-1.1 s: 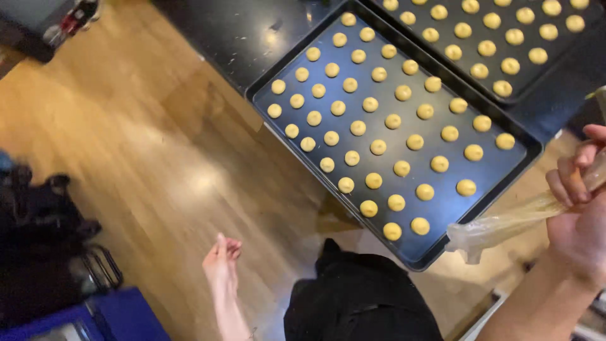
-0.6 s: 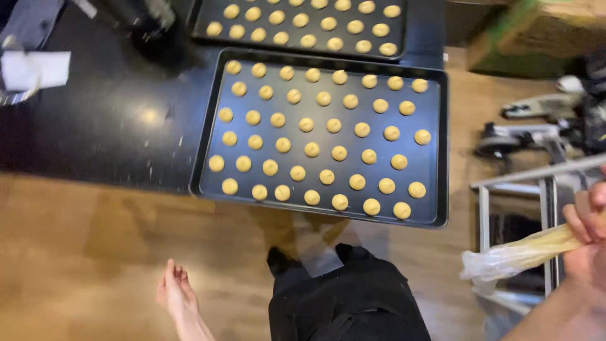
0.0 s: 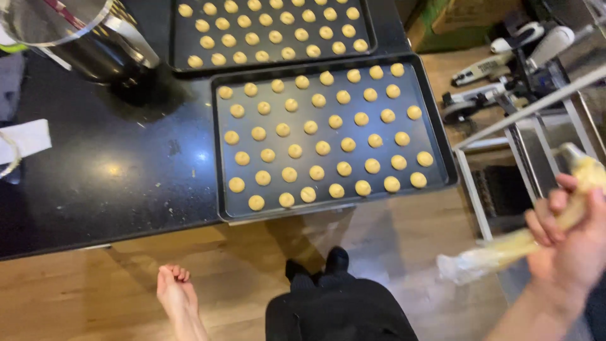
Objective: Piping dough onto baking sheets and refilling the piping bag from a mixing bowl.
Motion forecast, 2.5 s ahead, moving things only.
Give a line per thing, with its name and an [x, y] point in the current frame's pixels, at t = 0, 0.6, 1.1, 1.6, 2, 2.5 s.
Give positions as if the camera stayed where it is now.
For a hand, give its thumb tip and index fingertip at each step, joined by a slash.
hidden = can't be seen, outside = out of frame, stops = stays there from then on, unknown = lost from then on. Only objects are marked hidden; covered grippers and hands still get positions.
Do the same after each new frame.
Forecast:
clear piping bag with yellow dough: [530, 239] [598, 174] [573, 152] [548, 95] [480, 2] outside
left hand: [162, 266]/[173, 266] [176, 274]/[173, 272] [206, 334]/[213, 331] [240, 296]/[227, 294] [466, 48]/[449, 32] outside
right hand: [600, 190]/[566, 189] outside [602, 96]/[568, 109] [557, 53]/[516, 60] outside outside

